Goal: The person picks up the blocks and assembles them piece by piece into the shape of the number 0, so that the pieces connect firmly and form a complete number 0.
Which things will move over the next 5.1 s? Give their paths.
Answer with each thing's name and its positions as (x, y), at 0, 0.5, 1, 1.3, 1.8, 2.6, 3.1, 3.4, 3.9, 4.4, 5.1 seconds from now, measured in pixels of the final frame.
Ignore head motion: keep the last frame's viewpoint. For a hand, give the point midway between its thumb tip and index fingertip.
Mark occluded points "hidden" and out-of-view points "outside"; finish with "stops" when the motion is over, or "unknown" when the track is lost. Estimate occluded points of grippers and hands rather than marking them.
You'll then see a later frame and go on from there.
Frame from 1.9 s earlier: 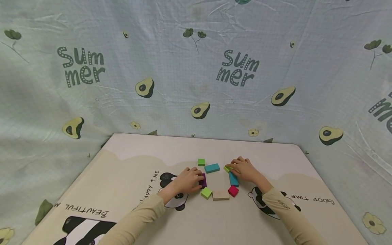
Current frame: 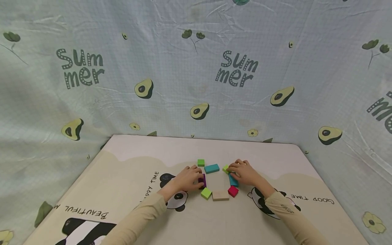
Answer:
lime green cube: (201, 163) (201, 163) (201, 163) (201, 163) (201, 163) (201, 163) (201, 163) (201, 163) (203, 167) (204, 169) (205, 169)
left hand: (201, 182) (206, 176) (207, 175) (208, 174) (209, 173) (208, 170) (199, 164) (198, 165) (200, 167) (202, 171) (203, 172)

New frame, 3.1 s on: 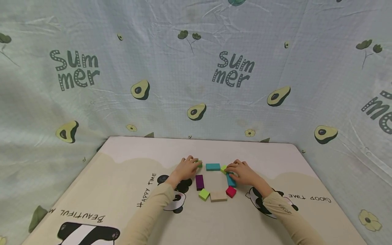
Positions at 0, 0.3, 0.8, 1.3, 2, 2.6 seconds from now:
left hand: (197, 165) (196, 166) (197, 168) (200, 172) stops

